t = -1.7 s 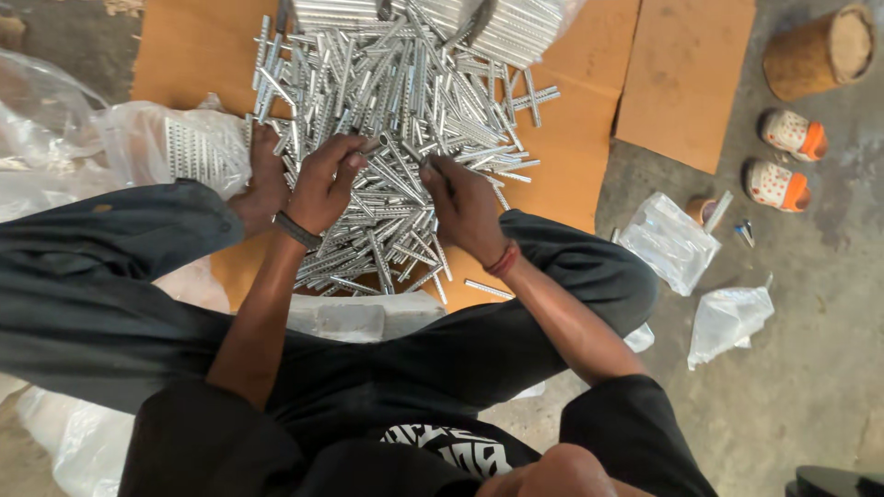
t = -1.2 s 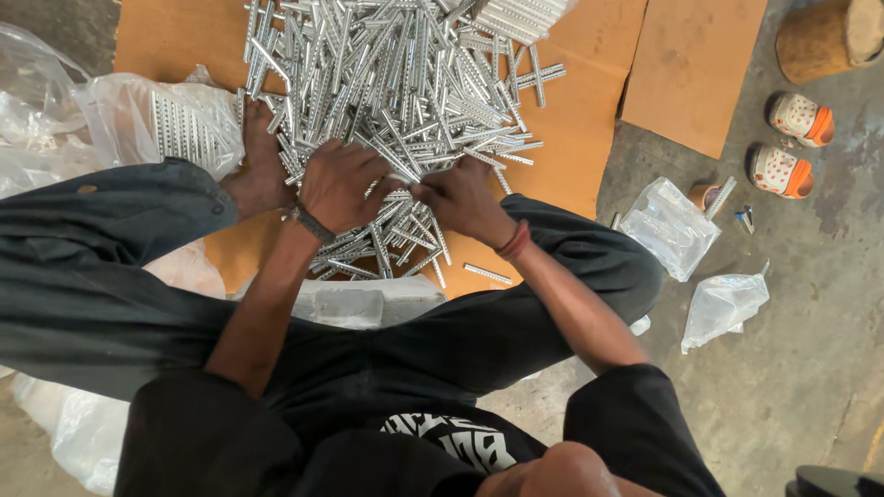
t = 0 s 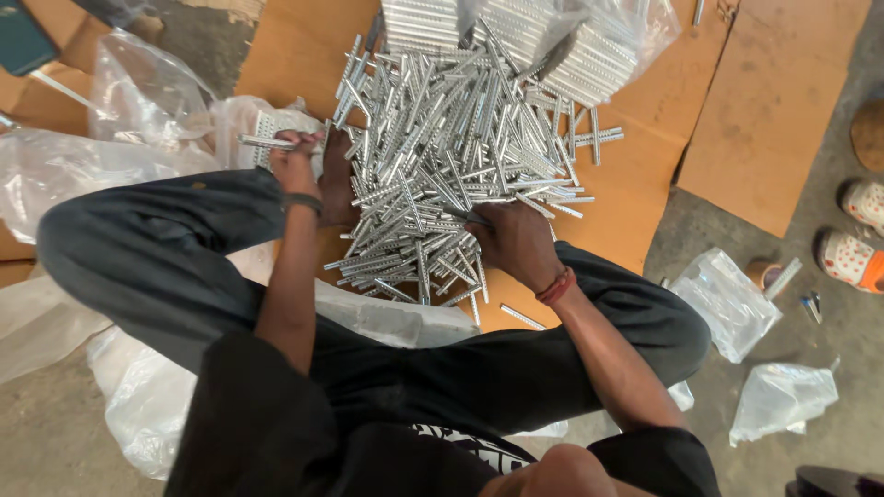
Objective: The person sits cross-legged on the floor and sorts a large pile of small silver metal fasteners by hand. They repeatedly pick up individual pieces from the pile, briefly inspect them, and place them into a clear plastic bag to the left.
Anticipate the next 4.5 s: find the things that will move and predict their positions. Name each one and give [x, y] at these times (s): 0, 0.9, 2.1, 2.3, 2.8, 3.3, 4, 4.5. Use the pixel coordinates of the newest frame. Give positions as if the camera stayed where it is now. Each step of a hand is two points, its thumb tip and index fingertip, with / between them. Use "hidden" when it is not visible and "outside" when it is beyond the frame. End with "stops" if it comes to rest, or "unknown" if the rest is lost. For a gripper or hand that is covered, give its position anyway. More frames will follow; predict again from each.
dark metal hand tool: [467, 215] [456, 222] [438, 252] [433, 244] [495, 190] [486, 213] [495, 208] [475, 213]
silver perforated metal strip: [280, 144] [406, 173] hidden hidden hidden hidden hidden hidden
silver perforated metal strip: hidden hidden hidden [263, 129] [435, 164] [464, 205] hidden hidden
left hand: [317, 136]/[298, 133] [397, 151]/[417, 178] [309, 155]/[284, 142] [285, 142]/[263, 129] [439, 174]/[440, 154] [465, 212]/[462, 200] [318, 141]/[298, 128] [314, 147]/[289, 146]
right hand: [468, 227]/[481, 227] [453, 228]/[459, 226] [438, 252]/[441, 277] [438, 246]/[443, 271] [491, 205]/[500, 206] [490, 224]/[501, 226] [495, 220]/[511, 224] [475, 224]/[493, 223]

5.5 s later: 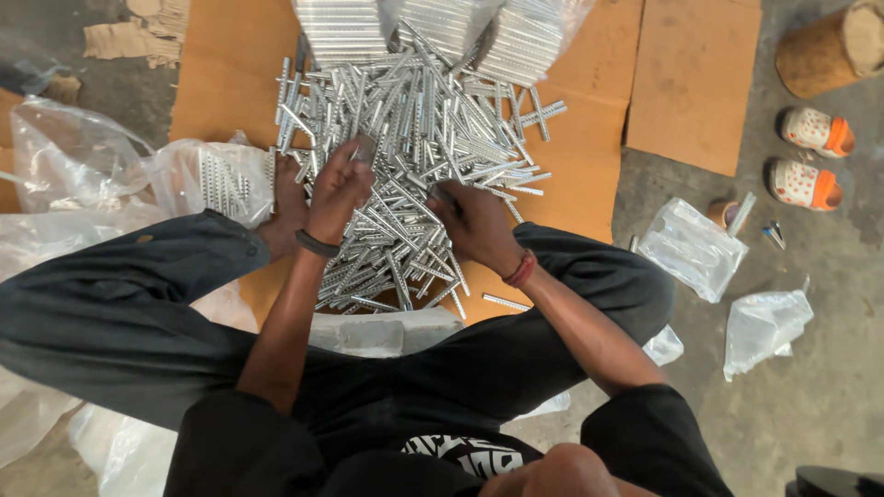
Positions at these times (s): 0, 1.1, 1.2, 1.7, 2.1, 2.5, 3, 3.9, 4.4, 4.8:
dark metal hand tool: [439, 195] [443, 184] [442, 184] [432, 194] [421, 203] [436, 193] [412, 205] [402, 252] [395, 240] [399, 237]
silver perforated metal strip: hidden hidden hidden hidden [239, 154] [350, 173] [344, 178] hidden hidden hidden
left hand: [364, 169]/[363, 143] [307, 167]/[308, 160] [238, 167]/[228, 157] [239, 184]/[230, 185] [240, 154]/[253, 148] [345, 167]/[346, 144] [335, 163]/[334, 164] [241, 184]/[228, 180] [257, 190]/[249, 190] [211, 153]/[209, 155]
right hand: [430, 202]/[442, 205] [451, 195]/[449, 178] [449, 196]/[448, 179] [442, 206]/[443, 198] [428, 213]/[431, 204] [431, 205]/[434, 188] [414, 219]/[420, 210] [404, 247]/[406, 271] [399, 238]/[399, 261] [403, 239]/[403, 261]

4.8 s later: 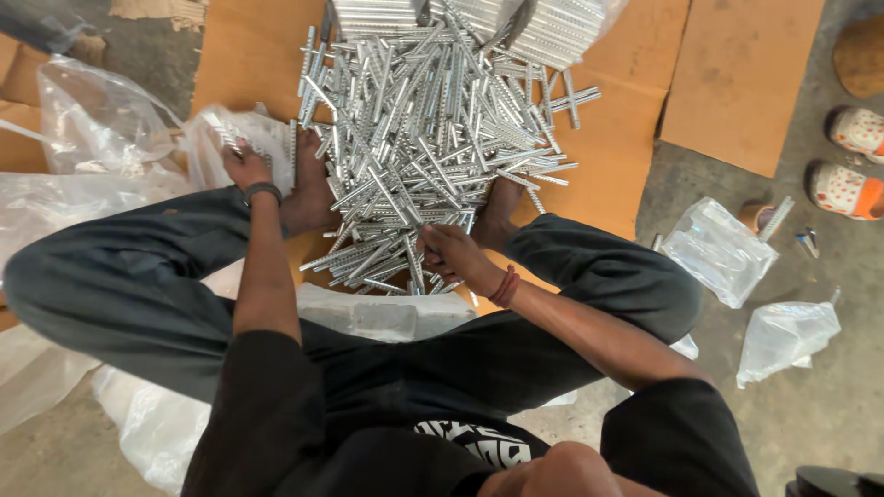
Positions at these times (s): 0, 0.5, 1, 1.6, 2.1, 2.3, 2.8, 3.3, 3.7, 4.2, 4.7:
dark metal hand tool: [420, 225] [424, 211] [432, 211] [419, 259] [419, 245] [419, 238] [413, 240] [452, 194] [466, 180] [458, 200] [483, 159]
silver perforated metal strip: [229, 139] [342, 145] [358, 158] hidden hidden hidden hidden hidden hidden hidden hidden
silver perforated metal strip: hidden hidden hidden hidden hidden hidden hidden [366, 140] [422, 174] [434, 198] hidden
left hand: [234, 125]/[232, 127] [338, 135]/[332, 126] [362, 147]/[355, 147] [366, 131]/[366, 137] [289, 157]/[258, 151] [287, 159]/[262, 155] [267, 148]/[253, 144] [360, 148]/[362, 137] [417, 185]/[423, 166] [423, 195]/[409, 206] [251, 145]/[248, 143]
right hand: [423, 227]/[422, 249] [427, 224]/[440, 233] [428, 219]/[436, 211] [421, 243]/[420, 270] [421, 234]/[421, 260] [422, 229]/[421, 256] [416, 235]/[419, 261] [446, 203]/[450, 211] [472, 193]/[474, 179] [467, 208]/[470, 203] [487, 173]/[492, 157]

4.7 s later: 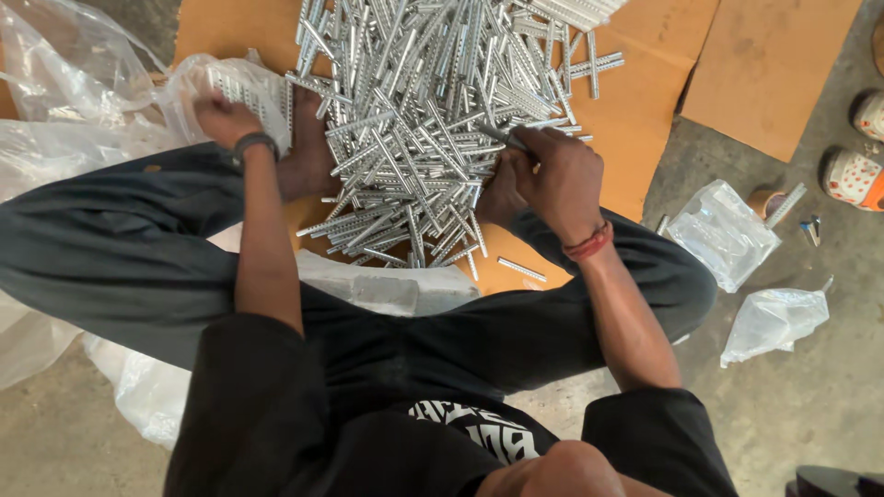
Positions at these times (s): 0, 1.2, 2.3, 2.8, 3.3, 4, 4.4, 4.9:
dark metal hand tool: [503, 137] [475, 167] [465, 189] [463, 160] [509, 115] [472, 145] [450, 191] [433, 184]
silver perforated metal strip: hidden [252, 79] [440, 185] [439, 159] hidden hidden hidden hidden
silver perforated metal strip: hidden hidden hidden hidden hidden [247, 126] [341, 132] [370, 156]
left hand: [242, 98]/[239, 96] [273, 79]/[266, 85] [437, 188]/[428, 185] [432, 160]/[424, 172] [344, 97]/[345, 89] [263, 117]/[255, 116] [312, 107]/[328, 113] [327, 126]/[356, 149]
right hand: [507, 152]/[513, 135] [480, 181]/[484, 174] [466, 197]/[472, 189] [485, 177]/[475, 163] [515, 128]/[514, 107] [475, 157]/[478, 138] [447, 202]/[449, 190] [444, 202]/[438, 178]

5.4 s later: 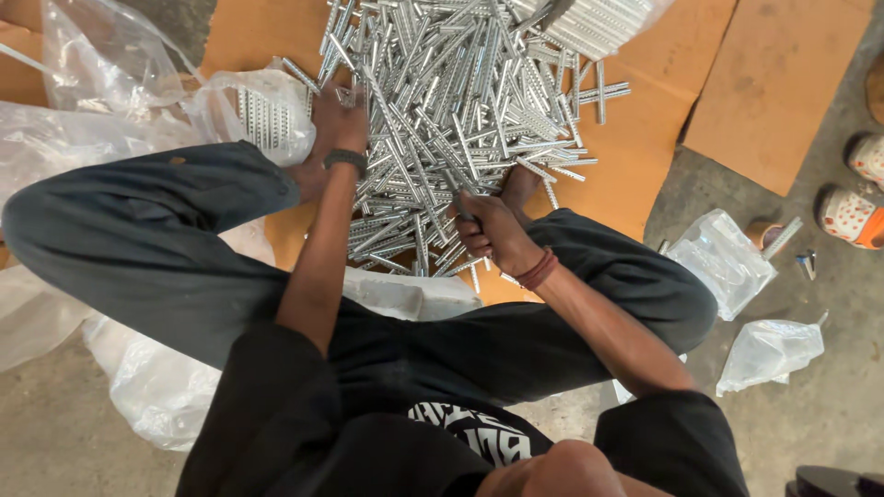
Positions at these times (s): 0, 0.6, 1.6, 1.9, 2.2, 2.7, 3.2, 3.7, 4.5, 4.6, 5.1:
dark metal hand tool: [459, 202] [456, 184] [464, 199] [457, 189] [460, 213] [452, 209] [451, 208] [451, 201] [480, 197] [480, 198] [542, 136]
silver perforated metal strip: hidden hidden [390, 130] [391, 146] [414, 146] hidden hidden hidden hidden hidden hidden
silver perforated metal strip: hidden hidden hidden hidden hidden hidden hidden [361, 118] [466, 195] [465, 196] hidden
left hand: [342, 85]/[327, 78] [285, 121]/[254, 110] [384, 122]/[391, 110] [388, 130]/[393, 136] [401, 127]/[422, 145] [270, 113]/[252, 101] [279, 108]/[271, 113] [361, 114]/[359, 112] [460, 197]/[458, 190] [463, 196]/[453, 196] [410, 129]/[408, 121]
right hand: [462, 193]/[454, 218] [462, 189]/[452, 208] [456, 204]/[475, 216] [457, 205]/[469, 203] [460, 200]/[460, 224] [456, 202]/[453, 231] [456, 205]/[455, 231] [451, 210]/[465, 219] [482, 203]/[493, 202] [485, 203]/[497, 206] [550, 153]/[555, 136]

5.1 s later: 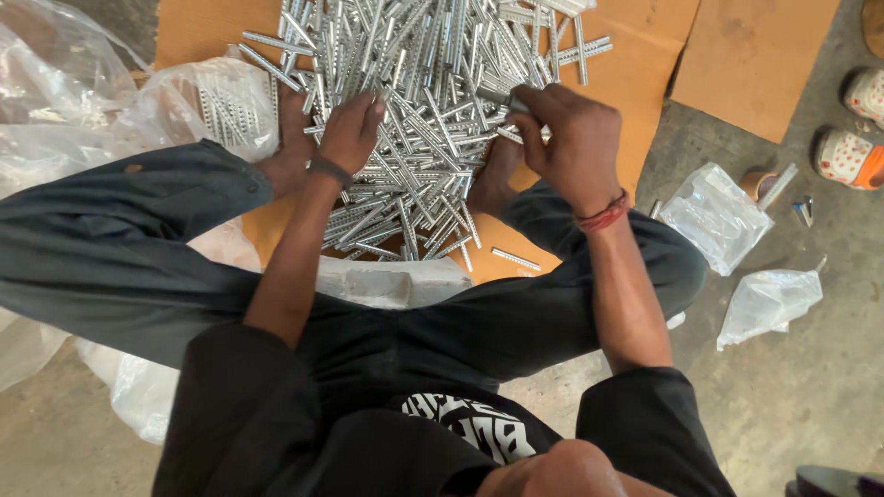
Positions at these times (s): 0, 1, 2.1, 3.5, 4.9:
dark metal hand tool: [503, 99] [459, 138] [471, 167] [449, 158] [451, 172]
silver perforated metal strip: hidden [224, 90] [395, 149] hidden hidden
silver perforated metal strip: hidden hidden hidden [183, 92] [429, 168]
left hand: [372, 107]/[370, 98] [234, 98]/[222, 80] [413, 149]/[384, 137] [189, 69]/[207, 88] [425, 163]/[419, 164]
right hand: [514, 117]/[517, 98] [471, 155]/[471, 133] [480, 171]/[490, 178] [454, 175]/[472, 169] [451, 176]/[460, 173]

